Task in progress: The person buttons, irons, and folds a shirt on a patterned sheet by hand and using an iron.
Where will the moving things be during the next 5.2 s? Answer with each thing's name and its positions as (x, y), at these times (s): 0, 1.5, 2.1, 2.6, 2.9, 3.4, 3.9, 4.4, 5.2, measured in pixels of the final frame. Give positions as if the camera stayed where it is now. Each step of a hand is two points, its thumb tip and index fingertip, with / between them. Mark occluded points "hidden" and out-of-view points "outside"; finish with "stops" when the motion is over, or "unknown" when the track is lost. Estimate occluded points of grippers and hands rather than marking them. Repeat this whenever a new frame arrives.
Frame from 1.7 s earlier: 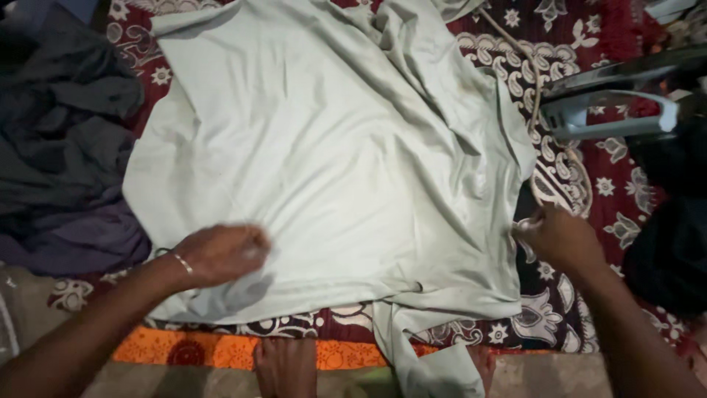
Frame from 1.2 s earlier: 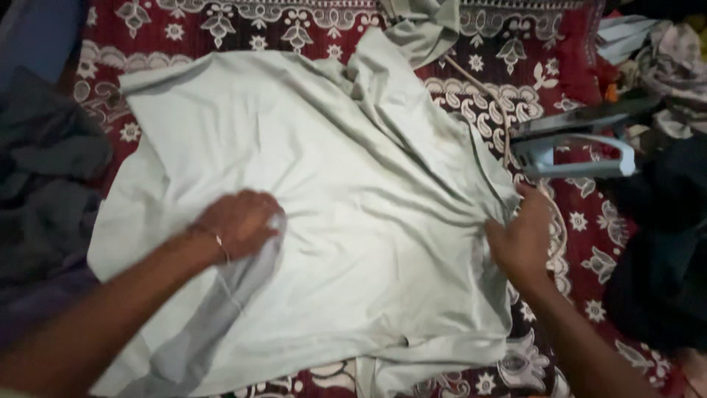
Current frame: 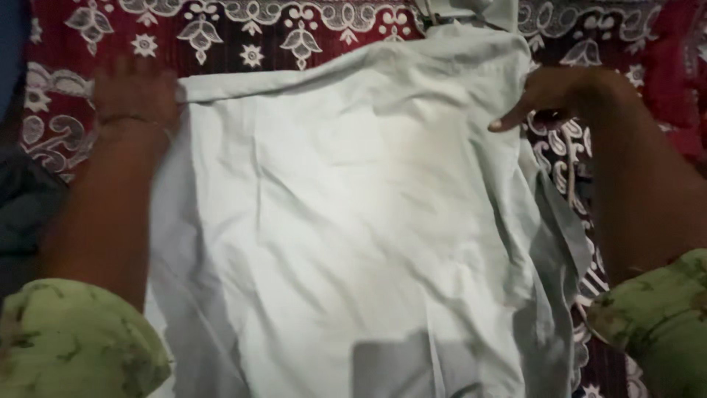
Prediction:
pale green shirt: (353, 243) (318, 265) (324, 274) (335, 278) (331, 274) (329, 280) (330, 285) (323, 271) (323, 267)
left hand: (173, 104)/(162, 87) (245, 318)/(199, 291) outside/(512, 358) (537, 395)/(543, 332) (534, 393)/(541, 332) (518, 382)/(516, 318) (497, 368)/(491, 308) stops
right hand: (503, 125)/(540, 112) (583, 313)/(583, 338) (604, 291)/(594, 309) (571, 334)/(559, 335) (580, 326)/(575, 330) (601, 334)/(607, 333) (561, 388)/(572, 349) (546, 344)/(546, 337) (546, 315)/(547, 325)

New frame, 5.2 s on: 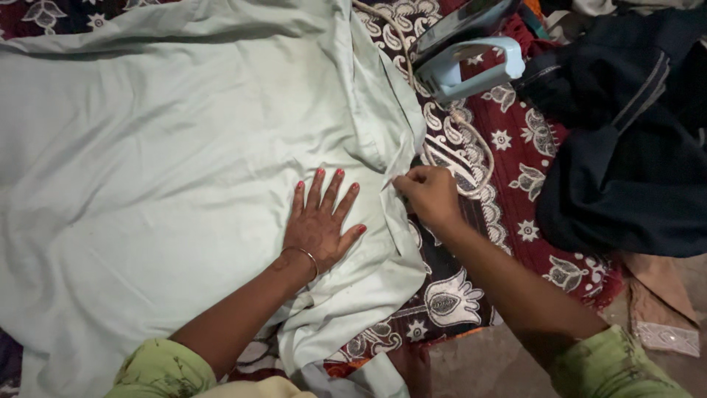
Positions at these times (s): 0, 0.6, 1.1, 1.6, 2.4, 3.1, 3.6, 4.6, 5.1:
pale green shirt: (204, 182) (208, 191) (208, 191) (216, 174) (202, 187) (180, 208) (169, 206) (49, 283) (49, 283)
left hand: (362, 230)/(354, 184) (299, 217)/(276, 178) outside outside outside outside outside (159, 353)/(135, 337) (246, 313)/(245, 273)
right hand: (395, 179)/(399, 188) (440, 158)/(429, 169) (422, 163)/(421, 164) (438, 184)/(438, 192) (436, 191)/(426, 195) (421, 199)/(426, 200) (427, 208)/(423, 212) (346, 277)/(363, 238) (283, 306)/(288, 289)

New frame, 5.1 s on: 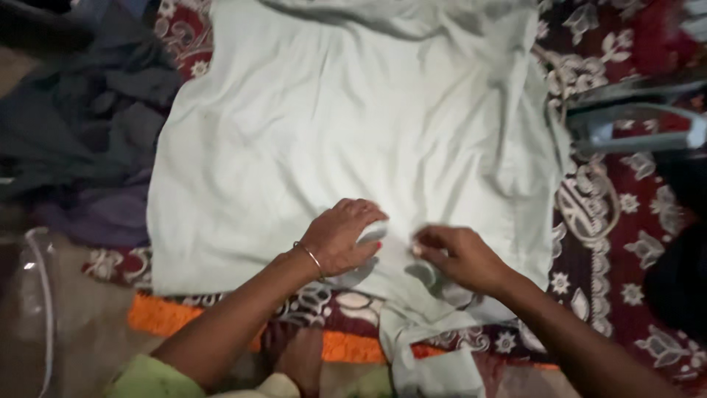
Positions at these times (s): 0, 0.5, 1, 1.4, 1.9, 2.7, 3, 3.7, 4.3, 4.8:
pale green shirt: (359, 144) (359, 144) (359, 144) (359, 144) (359, 144) (359, 144) (359, 144) (315, 137) (332, 148) (332, 148)
light blue corded iron: (638, 116) (625, 129) (439, 189) (461, 192) (443, 214) (436, 215) (418, 212) (330, 200) (263, 186) (328, 206)
left hand: (373, 253)/(379, 223) (335, 188)/(329, 150) (337, 189)/(334, 156) (290, 177)/(286, 144) (285, 175)/(279, 143) (278, 177)/(271, 145) (256, 181)/(244, 151) (190, 172)/(185, 173) (198, 187)/(194, 167) (256, 194)/(256, 181)
right hand: (414, 257)/(413, 249) (618, 147)/(651, 130) (443, 189)/(464, 168) (456, 188)/(479, 181) (445, 238)/(445, 213) (444, 234)/(455, 215) (422, 232)/(435, 208) (344, 214)/(353, 185) (269, 202)/(277, 176) (335, 215)/(347, 192)

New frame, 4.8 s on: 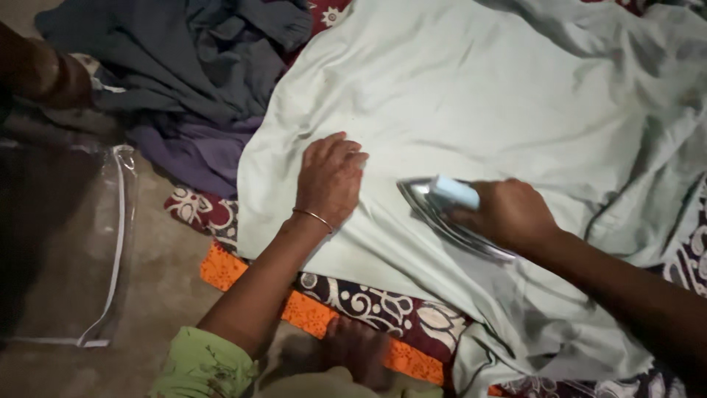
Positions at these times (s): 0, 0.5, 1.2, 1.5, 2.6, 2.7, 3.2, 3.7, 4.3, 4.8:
light blue corded iron: (458, 214) (553, 256) (521, 251) (519, 237) (522, 253) (517, 273) (586, 177) outside outside (511, 50)
left hand: (363, 174)/(365, 159) (408, 224)/(418, 166) (407, 225)/(419, 161) (406, 227)/(421, 161) (409, 225)/(424, 150) (409, 226)/(426, 150) (414, 213)/(458, 170) (533, 343)/(545, 290) (490, 132)/(491, 101) (414, 48)/(410, 14)
right hand: (448, 220)/(461, 195) (545, 274)/(559, 248) (515, 261)/(528, 236) (513, 247)/(530, 222) (515, 264)/(523, 236) (509, 287)/(521, 260) (567, 198)/(599, 170) outside outside (495, 62)/(521, 41)

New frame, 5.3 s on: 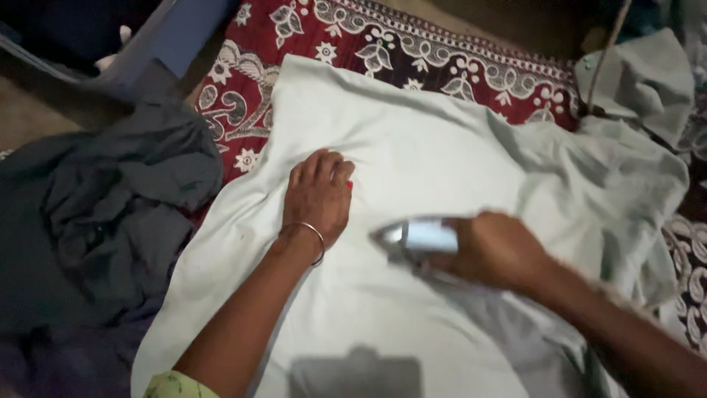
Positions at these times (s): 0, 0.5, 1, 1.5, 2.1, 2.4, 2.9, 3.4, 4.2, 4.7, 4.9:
pale green shirt: (403, 282) (403, 282) (403, 282) (403, 282) (403, 282) (403, 282) (403, 282) (403, 282) (424, 251) (400, 248) (400, 248)
light blue corded iron: (440, 248) (453, 131) (464, 215) (509, 265) (542, 198) (501, 248) (442, 233) (408, 130) (363, 206) (330, 100) (314, 171)
left hand: (347, 187)/(348, 165) (335, 166)/(336, 142) (362, 189)/(366, 163) (433, 239)/(419, 182) (411, 227)/(412, 187) (406, 223)/(397, 174) (340, 189)/(328, 155) (322, 193)/(293, 159) (293, 121)/(281, 116) (276, 140)/(268, 118) (307, 215)/(231, 153)
right hand: (429, 267)/(439, 234) (434, 134)/(458, 123) (454, 224)/(473, 201) (497, 274)/(502, 243) (524, 196)/(550, 204) (482, 267)/(493, 234) (434, 245)/(441, 221) (390, 131)/(418, 125) (364, 226)/(364, 194) (319, 103)/(347, 88) (314, 190)/(333, 168)

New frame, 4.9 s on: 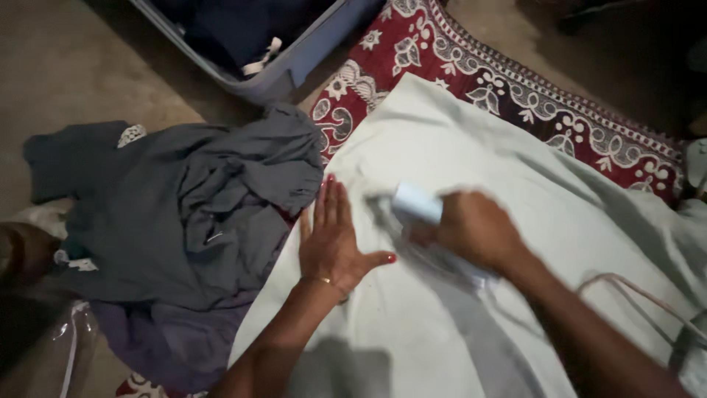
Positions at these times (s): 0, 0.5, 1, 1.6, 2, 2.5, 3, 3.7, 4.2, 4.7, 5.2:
pale green shirt: (475, 310) (475, 310) (475, 310) (475, 310) (475, 310) (475, 310) (475, 310) (475, 310) (475, 310) (475, 310) (526, 351)
light blue corded iron: (431, 228) (434, 134) (502, 196) (572, 341) (613, 346) outside outside outside outside outside hidden
left hand: (395, 259)/(338, 178) (395, 266)/(322, 184) (410, 236)/(381, 185) (458, 257)/(446, 207) (478, 333)/(487, 286) (617, 364)/(610, 341) outside outside outside outside outside/(262, 395)
right hand: (414, 240)/(434, 220) (417, 132)/(453, 125) (484, 189)/(517, 186) (564, 349)/(585, 338) (596, 334)/(615, 323) outside outside outside outside outside outside

